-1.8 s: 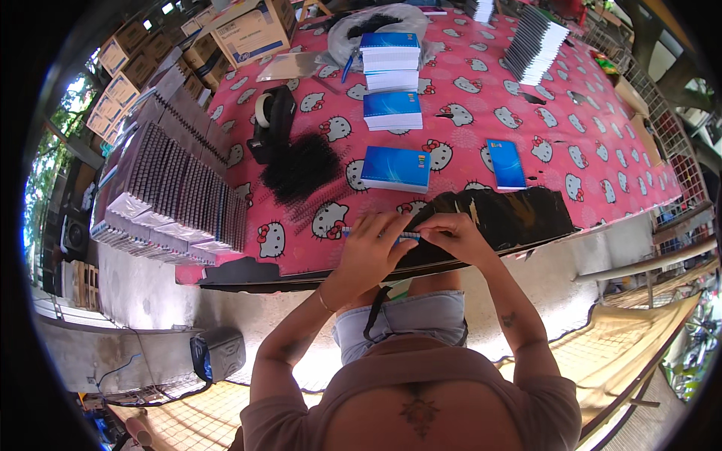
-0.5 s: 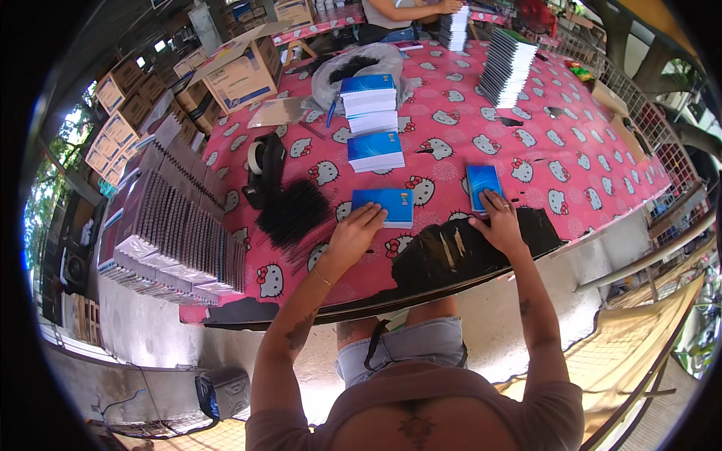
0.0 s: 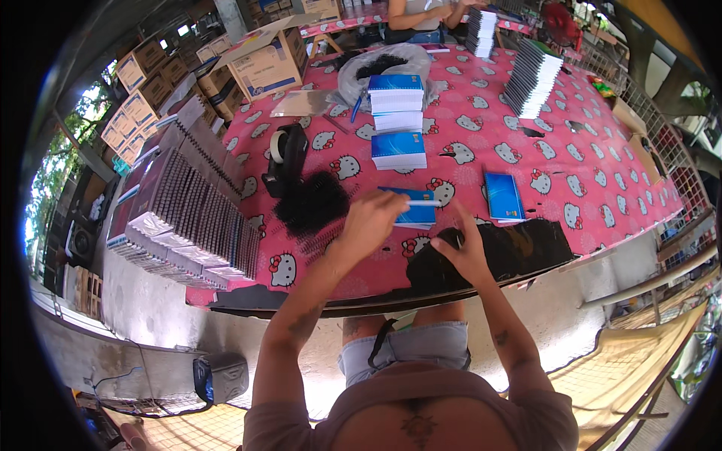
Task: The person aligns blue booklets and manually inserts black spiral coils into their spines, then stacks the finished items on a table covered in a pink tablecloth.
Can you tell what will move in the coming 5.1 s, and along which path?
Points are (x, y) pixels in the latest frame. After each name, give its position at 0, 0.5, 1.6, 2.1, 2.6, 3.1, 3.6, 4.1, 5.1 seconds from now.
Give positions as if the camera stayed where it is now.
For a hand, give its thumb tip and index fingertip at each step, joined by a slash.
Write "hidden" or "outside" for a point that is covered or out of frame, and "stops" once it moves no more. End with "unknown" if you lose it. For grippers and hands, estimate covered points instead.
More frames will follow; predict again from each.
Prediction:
blue booklet: (408, 200) (411, 261) (403, 264) (400, 262) (392, 259) (392, 267) (392, 267) (388, 264) (395, 270)
black spiral coil: hidden hidden (352, 255) (357, 244) (357, 248) (371, 261) (377, 264) hidden hidden
left hand: (404, 221)/(406, 207) (367, 250)/(356, 232) (376, 265)/(374, 241) (400, 288)/(374, 245) (399, 278)/(372, 235) (391, 269)/(389, 256) (390, 274)/(386, 261) (405, 285)/(383, 247) (404, 271)/(402, 259)
right hand: (434, 240)/(452, 203) (419, 263)/(420, 251) (414, 267)/(410, 256) (405, 261)/(402, 249) (395, 265)/(389, 252) (400, 272)/(394, 260) (400, 274)/(392, 262) (398, 271)/(391, 256) (414, 276)/(409, 260)

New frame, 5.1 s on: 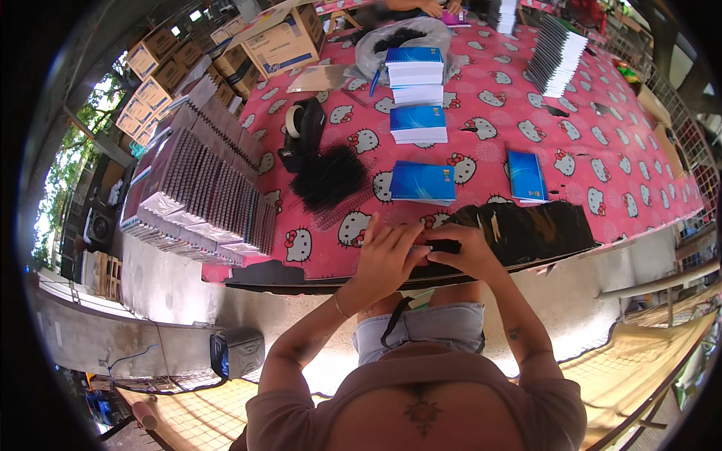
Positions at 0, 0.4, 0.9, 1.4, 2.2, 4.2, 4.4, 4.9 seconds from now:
blue booklet: (413, 246) (416, 249) (449, 223) (531, 177) stops
blue booklet: (423, 180) (423, 180) (423, 180) (431, 176) (428, 235) (423, 234) (417, 243) (413, 248)
black spiral coil: hidden hidden (466, 224) (516, 176) stops
black spiral coil: hidden hidden hidden hidden hidden (384, 213) (385, 225) (395, 238)
left hand: (423, 247)/(421, 235) (422, 253)/(417, 241) (434, 227)/(434, 211) (416, 204)/(426, 187) (359, 206)/(357, 191) (417, 261)/(395, 216) (419, 264)/(393, 218) (400, 246)/(397, 234)
right hand: (433, 254)/(428, 237) (437, 251)/(435, 245) (445, 237)/(453, 212) (531, 178)/(553, 159) (437, 240)/(434, 227) (428, 237)/(425, 225) (422, 246)/(418, 234) (421, 249)/(417, 238)

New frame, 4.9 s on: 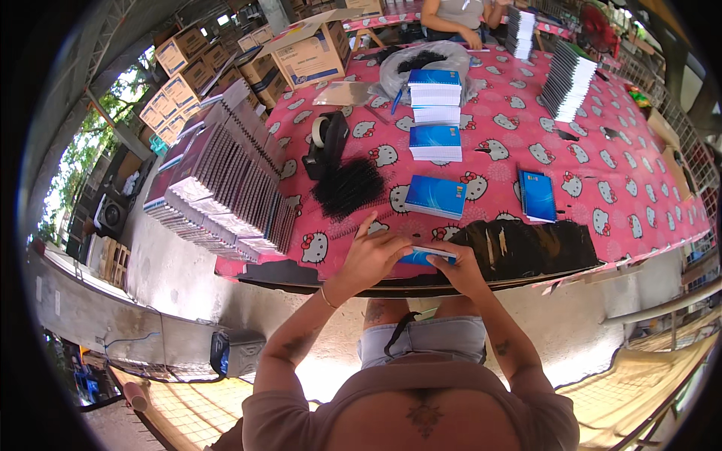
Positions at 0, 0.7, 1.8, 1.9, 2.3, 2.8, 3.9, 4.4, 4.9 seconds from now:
blue booklet: (422, 256) (420, 249) (409, 250) (411, 251) (417, 255) (409, 254) (451, 245) (536, 190) (535, 190)
blue booklet: (435, 194) (435, 194) (435, 194) (435, 194) (435, 194) (435, 194) (435, 194) (436, 197) (436, 249)
black spiral coil: (406, 246) hidden (407, 248) (410, 245) (417, 250) (409, 250) hidden (519, 189) (519, 188)
left hand: (410, 254)/(408, 243) (428, 267)/(403, 224) (442, 271)/(426, 229) (441, 277)/(425, 237) (428, 255)/(426, 244) (432, 258)/(430, 246) (439, 244)/(452, 230) (419, 222)/(432, 209) (411, 251)/(406, 227)
right hand: (430, 258)/(426, 248) (424, 251)/(421, 241) (422, 259)/(419, 247) (422, 259)/(420, 245) (435, 263)/(434, 246) (446, 252)/(441, 248) (452, 253)/(455, 237) (497, 223)/(519, 187) (444, 252)/(444, 239)

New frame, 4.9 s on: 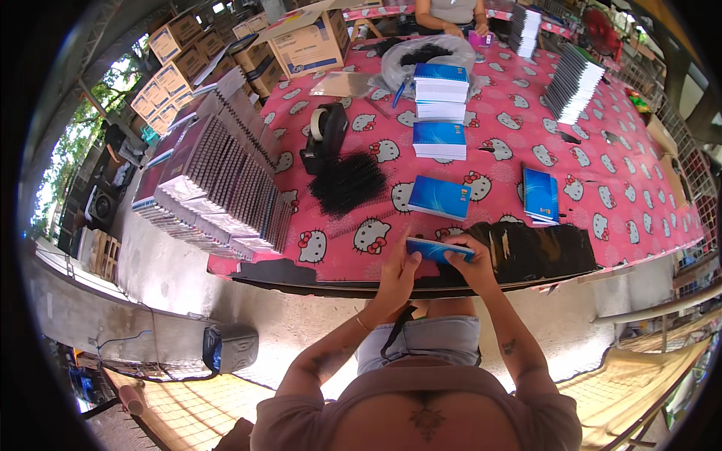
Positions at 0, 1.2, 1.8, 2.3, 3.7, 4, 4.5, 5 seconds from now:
blue booklet: (440, 250) (433, 249) (428, 256) (430, 250) (411, 251) (411, 252) (420, 257) (425, 258)
black spiral coil: hidden (374, 234) (381, 238) (393, 231) (406, 246) (410, 247) hidden hidden
left hand: (414, 252)/(410, 227) (397, 244)/(399, 230) (402, 251)/(401, 230) (423, 273)/(402, 232) (445, 280)/(428, 239) (446, 280)/(430, 238) (435, 258)/(435, 245) (433, 259)/(431, 250)
right hand: (448, 253)/(448, 240) (441, 256)/(436, 240) (438, 259)/(431, 245) (433, 256)/(428, 239) (426, 264)/(419, 244) (423, 263)/(421, 248) (449, 262)/(445, 246) (448, 260)/(451, 255)

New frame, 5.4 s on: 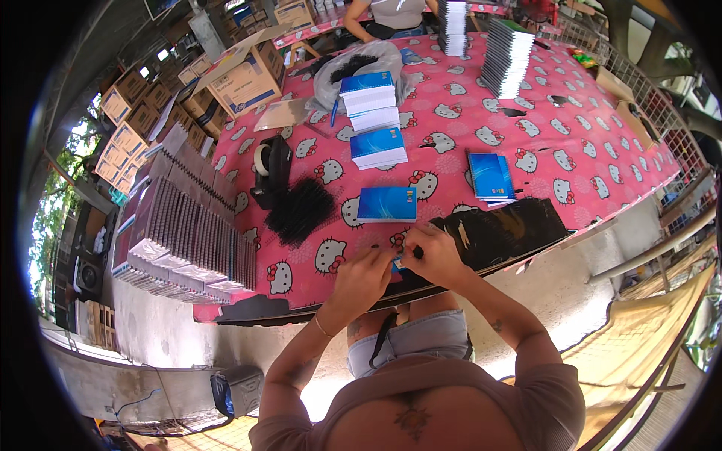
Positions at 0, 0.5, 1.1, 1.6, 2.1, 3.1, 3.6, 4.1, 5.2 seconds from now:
blue booklet: (394, 266) (495, 177) stops
blue booklet: (387, 203) (391, 204) (389, 256) (387, 252) (387, 250) (392, 259) (389, 264) (387, 276) (368, 267)
black spiral coil: hidden hidden hidden (323, 259) (323, 251) (357, 242) (366, 253) (365, 268) (364, 260)
left hand: (391, 264)/(387, 253) (383, 225)/(385, 211) (321, 218)/(316, 212) (343, 260)/(339, 248) (344, 251)/(343, 248) (388, 272)/(358, 237) (376, 262)/(367, 247) (374, 278)/(373, 263) (406, 295)/(382, 262)
right hand: (405, 252)/(410, 242) (504, 181)/(513, 155) (397, 258)/(398, 237) (396, 258)/(391, 246) (396, 257)/(391, 244) (396, 260)/(392, 246) (394, 266)/(386, 252) (395, 273)/(386, 260) (389, 276)/(378, 259)

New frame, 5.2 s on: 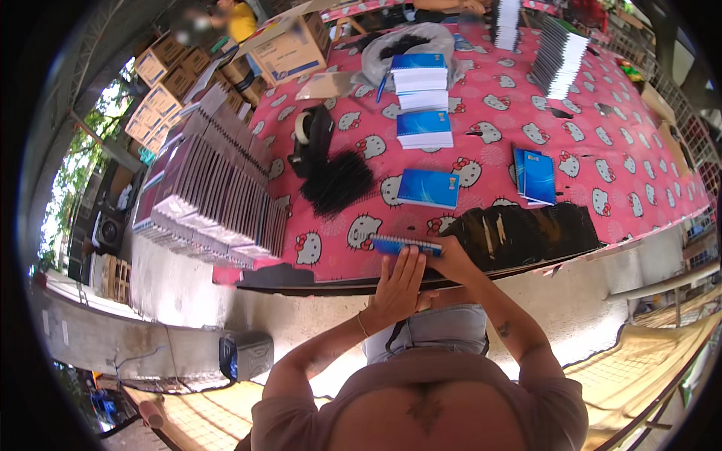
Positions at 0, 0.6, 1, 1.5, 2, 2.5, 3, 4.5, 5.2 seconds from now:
blue booklet: (406, 247) (420, 248) (419, 251) (443, 240) (535, 171) stops
blue booklet: (429, 187) (429, 187) (429, 187) (429, 187) (430, 185) (430, 234) (422, 104) (422, 247) (420, 248)
black spiral coil: (404, 239) (418, 237) (428, 236) (443, 234) (520, 170) stops
black spiral coil: hidden hidden hidden hidden hidden hidden (346, 221) (338, 238) (356, 247)
left hand: (437, 281)/(419, 244) (431, 254)/(424, 229) (431, 251)/(428, 239) (438, 239)/(444, 221) (415, 210)/(426, 193) (364, 195)/(361, 185) (367, 212)/(356, 194) (352, 232)/(348, 216) (376, 252)/(375, 236)
right hand: (423, 259)/(415, 240) (426, 258)/(421, 238) (446, 246)/(441, 240) (450, 239)/(447, 222) (501, 202)/(517, 168) (443, 237)/(447, 224) (433, 109)/(432, 91) (432, 253)/(426, 242) (429, 254)/(425, 242)

